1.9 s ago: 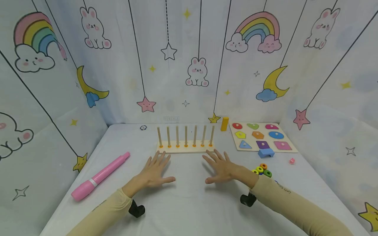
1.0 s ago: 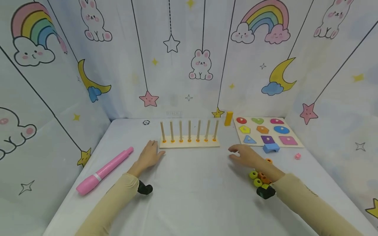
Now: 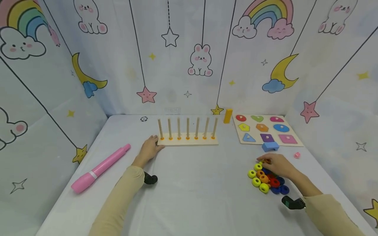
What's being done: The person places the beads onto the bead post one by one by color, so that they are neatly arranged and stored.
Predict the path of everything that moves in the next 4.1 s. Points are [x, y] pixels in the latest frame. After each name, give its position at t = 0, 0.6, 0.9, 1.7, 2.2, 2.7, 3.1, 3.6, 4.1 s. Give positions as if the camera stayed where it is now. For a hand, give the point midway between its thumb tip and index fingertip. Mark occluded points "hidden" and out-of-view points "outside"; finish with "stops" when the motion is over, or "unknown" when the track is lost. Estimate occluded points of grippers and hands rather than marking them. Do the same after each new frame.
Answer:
yellow bead: [261, 163] [263, 162] [260, 152] [186, 115] [160, 117] [163, 138] stops
right hand: [262, 164] [263, 164] [259, 153] [186, 113] [159, 117] [162, 117] [197, 128] [251, 153] [250, 174]

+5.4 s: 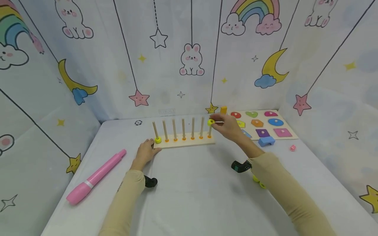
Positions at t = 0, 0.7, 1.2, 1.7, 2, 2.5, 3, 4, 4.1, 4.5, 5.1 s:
yellow bead: [211, 122] [161, 118] [152, 120] [153, 120] [158, 138] stops
yellow bead: [255, 163] [255, 163] [255, 163] [255, 163] [255, 163] [255, 163] [254, 161] [252, 157] [249, 154] [222, 141] [166, 121]
right hand: [212, 121] [161, 118] [151, 119] [152, 120] [153, 119] [185, 126] [235, 146] [253, 156] [250, 153] [222, 141] [167, 120]

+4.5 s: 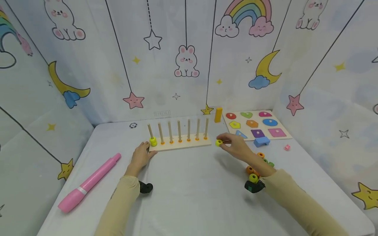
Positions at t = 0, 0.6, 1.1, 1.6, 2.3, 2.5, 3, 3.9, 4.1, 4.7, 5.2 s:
yellow bead: [219, 142] [162, 123] [149, 122] [152, 137] stops
yellow bead: [253, 178] [253, 178] [253, 178] [253, 178] [253, 178] [253, 178] [253, 178] [252, 178] [251, 178] [243, 162] [205, 136]
right hand: [218, 142] [162, 122] [149, 121] [154, 120] [221, 142] [239, 146] [258, 151] [252, 177] [252, 179] [245, 163] [205, 135]

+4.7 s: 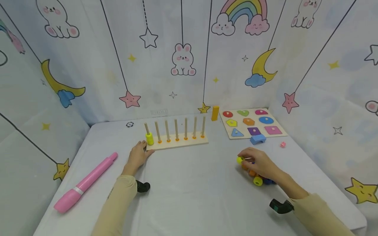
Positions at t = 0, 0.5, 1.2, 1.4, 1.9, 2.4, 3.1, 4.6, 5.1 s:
yellow bead: [240, 159] [202, 135] [148, 121] [146, 121] [149, 132] stops
yellow bead: [258, 181] [258, 181] [258, 181] [258, 181] [258, 181] [258, 181] [258, 181] [247, 168] [207, 134]
right hand: [242, 160] [202, 133] [147, 119] [144, 119] [149, 118] [180, 131] [244, 153] [247, 168] [207, 134]

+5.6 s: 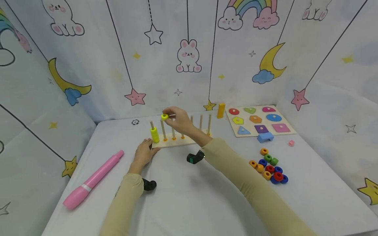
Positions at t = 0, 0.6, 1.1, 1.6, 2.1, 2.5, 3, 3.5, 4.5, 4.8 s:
yellow bead: [165, 117] [151, 118] [152, 127] stops
orange bead: [253, 163] [253, 163] [253, 163] [253, 163] [253, 163] [253, 163] [251, 164] [231, 150] [162, 118] [161, 119]
right hand: [165, 116] [151, 118] [151, 118] [185, 121] [235, 147] [250, 161] [250, 164] [231, 149] [159, 117] [158, 117]

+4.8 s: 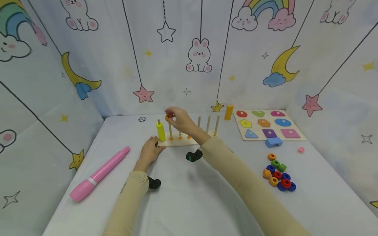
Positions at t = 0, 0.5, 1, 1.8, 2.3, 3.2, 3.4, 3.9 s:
orange bead: [169, 117] [171, 137] stops
orange bead: [272, 157] [272, 157] [272, 157] [273, 154] [263, 149] [174, 117] [169, 117] [171, 134]
right hand: [167, 116] [181, 119] [226, 135] [270, 155] [261, 147] [172, 116] [168, 115] [175, 115]

